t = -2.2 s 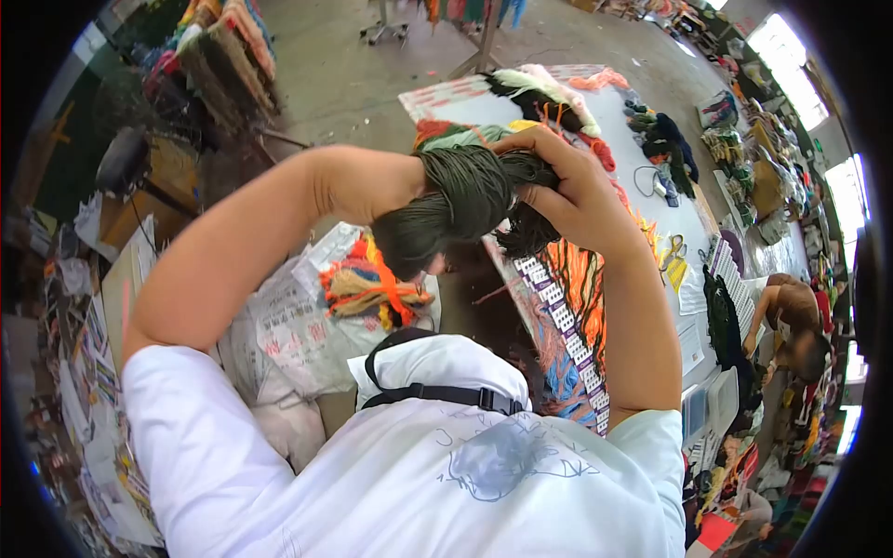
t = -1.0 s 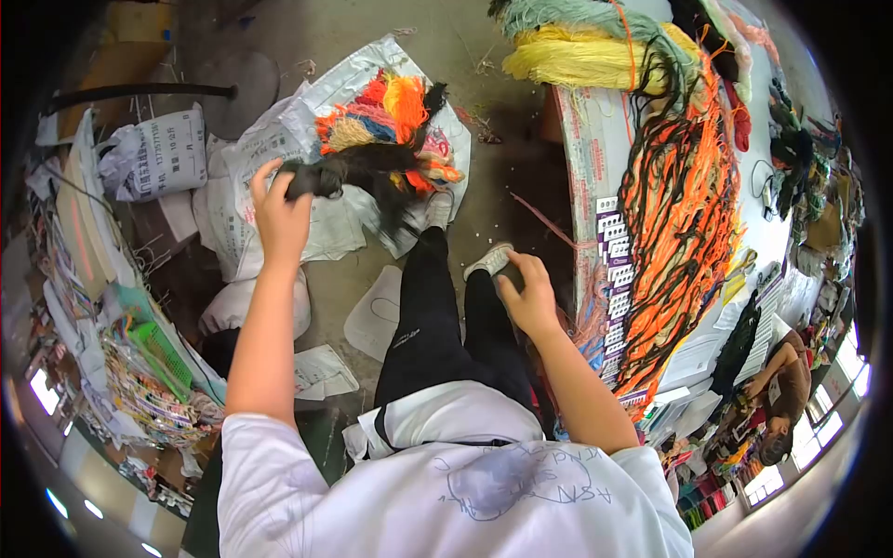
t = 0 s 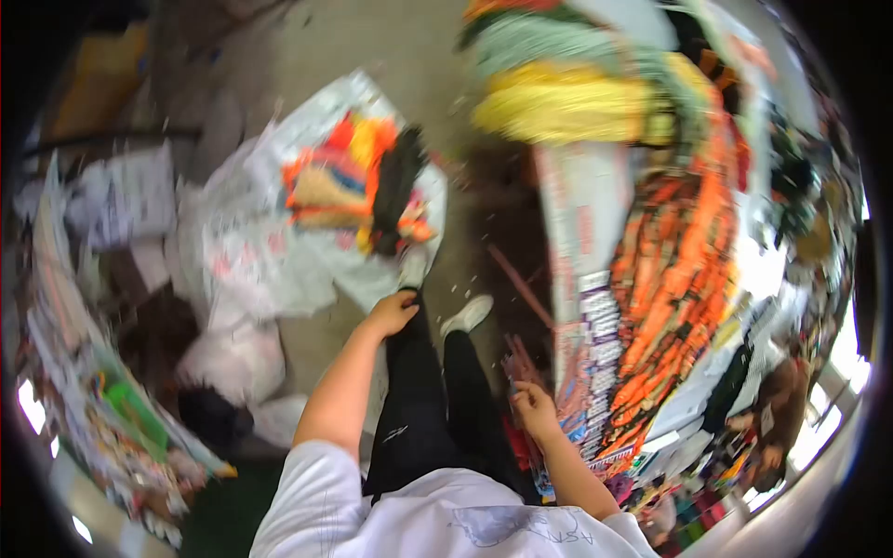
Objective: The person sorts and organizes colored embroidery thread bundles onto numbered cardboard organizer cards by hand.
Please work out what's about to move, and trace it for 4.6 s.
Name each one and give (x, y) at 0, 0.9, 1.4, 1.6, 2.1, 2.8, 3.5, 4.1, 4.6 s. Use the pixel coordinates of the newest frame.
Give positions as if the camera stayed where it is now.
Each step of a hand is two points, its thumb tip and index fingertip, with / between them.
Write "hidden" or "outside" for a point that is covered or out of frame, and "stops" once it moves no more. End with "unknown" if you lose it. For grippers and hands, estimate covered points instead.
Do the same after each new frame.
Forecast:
pale green thread skein: (579, 49) (641, 73) outside hidden (833, 384) (692, 548) (639, 539) (634, 506) (634, 516)
knotted pale green thread skein: (523, 49) (615, 50) hidden hidden (844, 297) (737, 8) (637, 173) stops
left hand: (415, 309)/(412, 294) (696, 74)/(696, 67) unknown
right hand: (517, 398)/(515, 386) (632, 340)/(630, 327) (625, 347)/(631, 326) (606, 353)/(630, 321) unknown

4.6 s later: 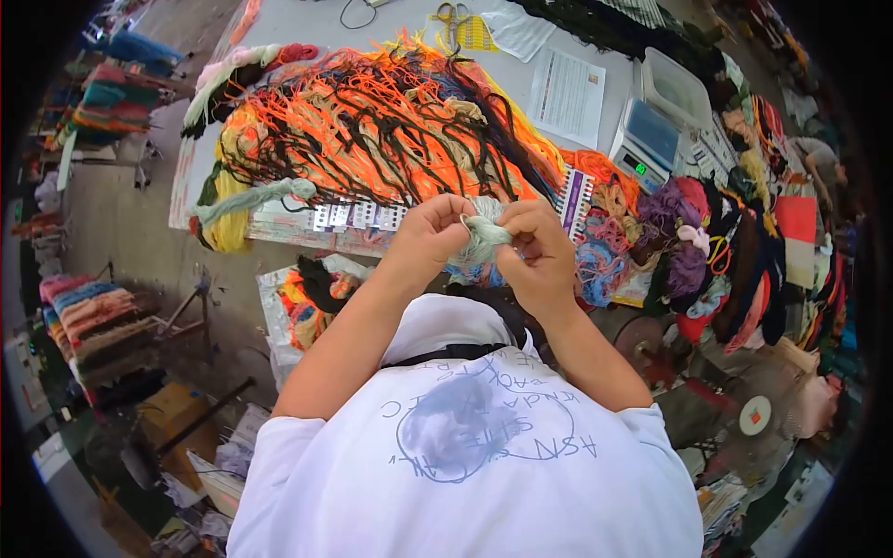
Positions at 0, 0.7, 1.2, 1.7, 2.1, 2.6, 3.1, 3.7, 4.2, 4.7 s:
pale green thread skein: (481, 237) (450, 200) (329, 202) (228, 234) (217, 217) (239, 208) (251, 214) (241, 225) (236, 225) (235, 221)
left hand: (467, 230)/(476, 219) (393, 229)/(388, 200) (302, 165)/(361, 159) (199, 197)/(254, 191) (234, 240)/(249, 198) (276, 223)/(287, 184) (278, 237)/(309, 181) (271, 253)/(295, 191) (271, 254)/(292, 188) (259, 238)/(287, 178)
right hand: (497, 248)/(503, 238) (532, 179)/(525, 176) (356, 218)/(355, 205) (256, 256)/(265, 249) (267, 246)/(269, 238) (293, 249)/(299, 243) (316, 264)/(318, 254) (323, 272)/(324, 262) (314, 260)/(310, 245) (295, 269)/(304, 261)

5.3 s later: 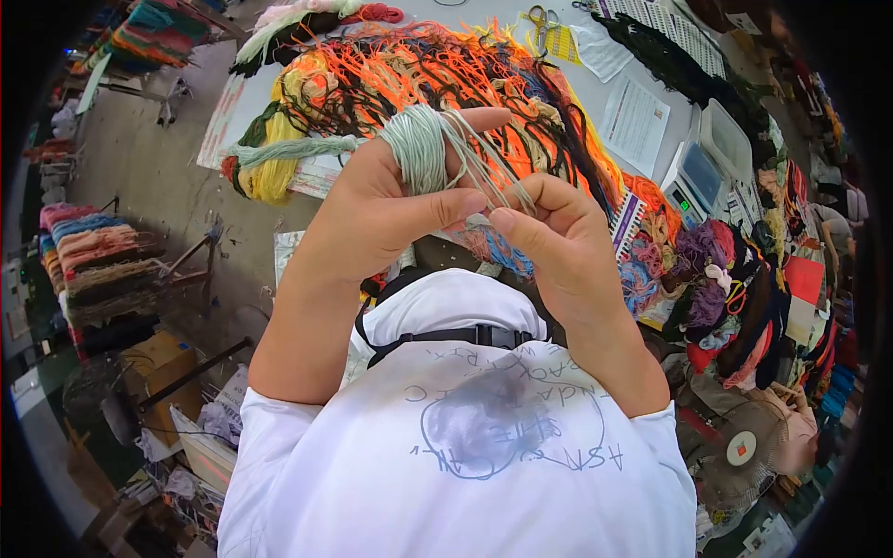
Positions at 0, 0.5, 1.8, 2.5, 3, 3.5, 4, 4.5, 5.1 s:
pale green thread skein: (419, 149) (383, 145) (307, 159) (334, 178) (349, 176) (328, 160) (270, 148) (291, 141) (272, 145)
knotted pale green thread skein: (293, 149) (293, 149) (294, 150) (272, 136) stops
left hand: (492, 202)/(488, 117) (392, 197)/(442, 109) (343, 151)/(344, 137) (358, 179)/(361, 177) (369, 178)/(371, 182) (339, 161)/(344, 157) (264, 128)/(260, 132) (289, 121)/(321, 123) (284, 140)/(310, 134)
right hand: (498, 216)/(497, 210) (472, 193)/(478, 195) (515, 182)/(505, 182) (373, 178)/(377, 181) (373, 184)/(372, 182) (383, 175)/(383, 168) (392, 179)/(394, 176) (302, 147)/(307, 139) (303, 159)/(295, 164)

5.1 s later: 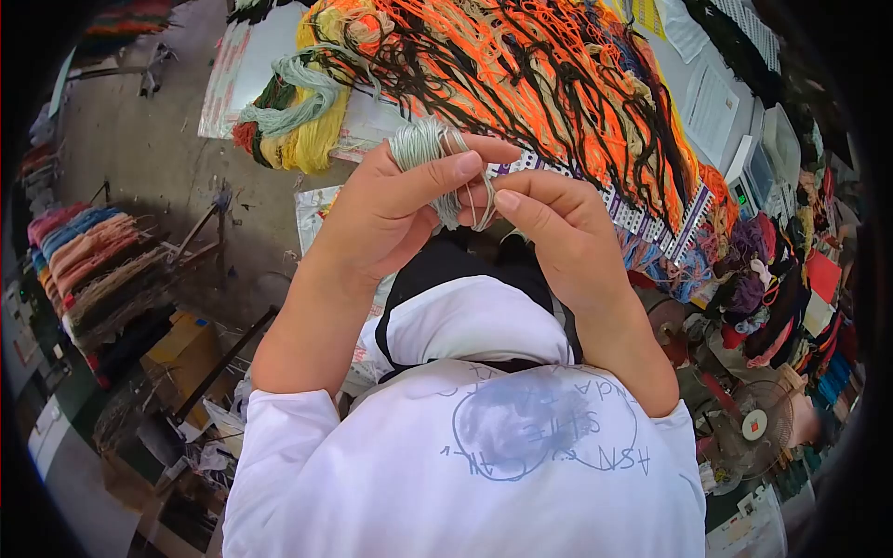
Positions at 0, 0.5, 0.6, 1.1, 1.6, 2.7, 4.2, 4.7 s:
pale green thread skein: (426, 156) (431, 181) (433, 199) (417, 222) (410, 219) (331, 136) (363, 136) (405, 135)
left hand: (469, 160)/(502, 149) (461, 170)/(510, 170) (444, 159)/(510, 161) (416, 184)/(513, 183) (396, 174)/(497, 166) (394, 138)/(397, 134) (401, 128)/(406, 127) (454, 152)/(451, 150)
right hand: (504, 199)/(475, 198) (513, 217)/(484, 213) (503, 216)/(483, 205) (457, 254)/(467, 243) (461, 246)/(467, 241) (623, 186)/(617, 180) (478, 158)/(483, 143) (474, 152)/(476, 144)

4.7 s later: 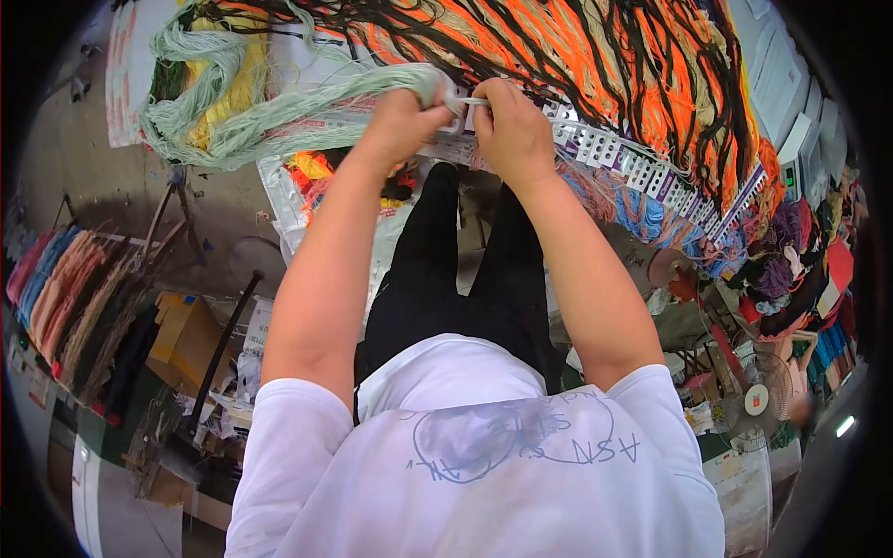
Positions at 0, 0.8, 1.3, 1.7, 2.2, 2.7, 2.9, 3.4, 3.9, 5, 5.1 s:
pale green thread skein: (363, 89) (452, 450) outside outside outside outside outside (175, 208) (220, 124) (304, 97) (314, 101)
left hand: (446, 110)/(441, 104) outside/(680, 358) unknown
right hand: (480, 111)/(484, 99) (525, 434)/(505, 365) outside outside outside outside outside (794, 312)/(790, 309) (716, 204)/(706, 188) (517, 125)/(525, 107) (528, 124)/(530, 109)

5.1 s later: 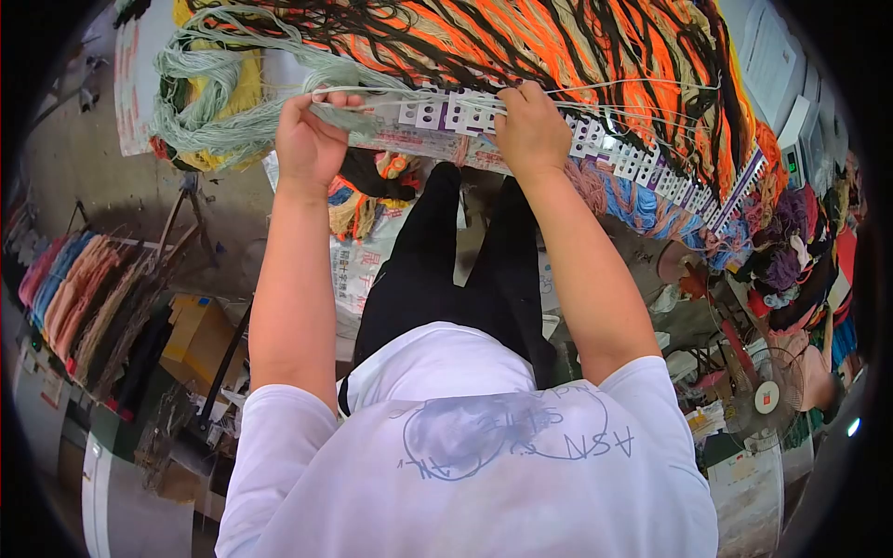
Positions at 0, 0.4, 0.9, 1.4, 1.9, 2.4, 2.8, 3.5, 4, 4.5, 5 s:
pale green thread skein: (300, 109) (371, 77) (144, 100) outside outside outside outside outside outside outside outside
left hand: (312, 95)/(329, 87) (458, 111)/(453, 97) (124, 68)/(128, 61) outside outside outside outside outside outside outside outside
right hand: (505, 117)/(506, 102) (484, 115)/(487, 103) (494, 107)/(498, 97) outside outside outside outside outside outside stops

